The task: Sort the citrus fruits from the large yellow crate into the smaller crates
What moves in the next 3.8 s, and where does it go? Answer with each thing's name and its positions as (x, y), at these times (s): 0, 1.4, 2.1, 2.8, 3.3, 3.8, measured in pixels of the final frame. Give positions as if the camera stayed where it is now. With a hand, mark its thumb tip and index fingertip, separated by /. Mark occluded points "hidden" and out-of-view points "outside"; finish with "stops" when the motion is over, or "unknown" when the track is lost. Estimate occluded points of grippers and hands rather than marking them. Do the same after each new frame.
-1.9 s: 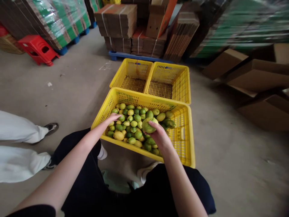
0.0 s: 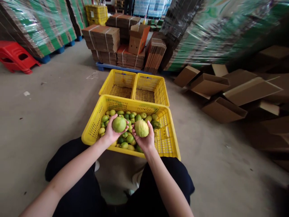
yellow-green lemon: (141, 128) (139, 127) (136, 126) (135, 128) (135, 131) (139, 130)
left hand: (118, 114)/(123, 119) (124, 117)/(127, 120) (116, 116)/(123, 115) stops
right hand: (146, 120)/(137, 123) (143, 120)/(136, 123) (142, 124)/(137, 120) (140, 121)/(135, 122) (138, 121)/(135, 123) (141, 123)/(136, 124)

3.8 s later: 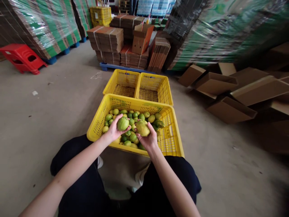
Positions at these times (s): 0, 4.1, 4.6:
yellow-green lemon: (143, 128) (153, 95) (153, 95)
round green citrus: (123, 124) (123, 85) (123, 85)
large green citrus: hidden (166, 126) (157, 124)
left hand: (122, 114)/(127, 117) (121, 129)/(119, 129) (119, 130)/(118, 124)
right hand: (145, 121)/(140, 121) (170, 120)/(160, 119) (159, 119)/(154, 118)

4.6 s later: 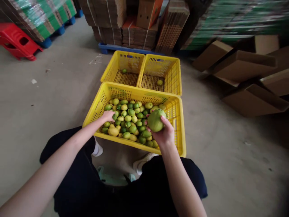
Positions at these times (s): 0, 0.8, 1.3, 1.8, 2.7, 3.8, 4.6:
large green citrus: (157, 121) (140, 128) (145, 134) (139, 128) (142, 128) (138, 128) (136, 131)
light green oval citrus: (115, 115) (125, 120) (125, 131) (122, 128) (123, 128) (115, 123) (112, 123)
left hand: (117, 122)/(117, 116) (123, 117)/(127, 115) (123, 142)/(127, 122) (119, 132)/(123, 118) (119, 135)/(124, 116) (114, 111)/(120, 116) (111, 112)/(115, 114)
right hand: (160, 116)/(154, 113) (143, 124)/(142, 117) (132, 140)/(143, 123) (131, 134)/(138, 119) (135, 133)/(147, 121) (142, 120)/(139, 119) (139, 119)/(137, 121)

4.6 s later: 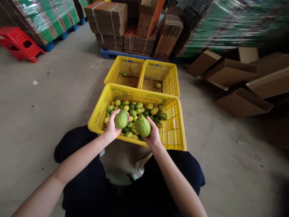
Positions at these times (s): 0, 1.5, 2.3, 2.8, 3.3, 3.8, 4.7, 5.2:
large green citrus: (143, 127) (144, 127) (142, 121) (142, 123) (145, 121) (146, 124) (143, 123) (145, 126)
light green oval citrus: (121, 119) (123, 120) (125, 116) (126, 117) (130, 119) (132, 124) (127, 116) (129, 115)
left hand: (120, 109)/(124, 111) (121, 110)/(128, 110) (121, 111)/(128, 111) (123, 111)/(129, 112) (132, 125)/(130, 113) (131, 130)/(134, 126) (129, 121)/(126, 110) (123, 112)/(128, 108)
right hand: (145, 116)/(143, 118) (146, 118)/(143, 118) (146, 116)/(140, 117) (145, 117)/(142, 118) (141, 126)/(148, 116) (142, 128)/(149, 123) (138, 129)/(148, 118) (146, 120)/(144, 118)

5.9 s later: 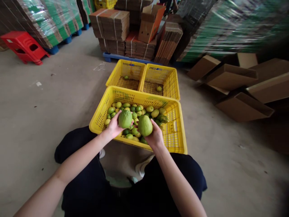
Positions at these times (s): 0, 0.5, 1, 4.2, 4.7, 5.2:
light green oval citrus: (125, 119) (123, 116) (124, 117) (122, 76) stops
left hand: (122, 110)/(130, 111) (120, 109)/(126, 111) (121, 109)/(126, 111) (127, 128)/(128, 129) (127, 134)/(125, 133) unknown

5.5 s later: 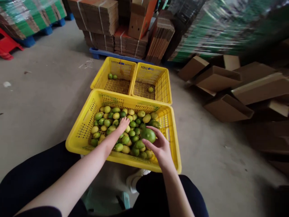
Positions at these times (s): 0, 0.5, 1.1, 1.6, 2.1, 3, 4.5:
smooth dark green citrus: (148, 136) (146, 135) (144, 147) (134, 148) (127, 145) (126, 145) (116, 139)
bumpy pale green citrus: hidden (125, 116) (115, 145) (115, 144) (114, 141) (138, 135) (138, 142)
left hand: (129, 123)/(132, 123) (128, 114)/(126, 114) (121, 159)/(120, 134) (119, 138)/(119, 135) (117, 126)/(116, 136) (119, 147)/(127, 138) (122, 152)/(124, 129)
right hand: (142, 140)/(147, 129) (141, 135)/(144, 129) (131, 155)/(144, 133) (137, 138)/(128, 136) (127, 133)/(123, 133) (149, 129)/(127, 132) (126, 151)/(143, 133)

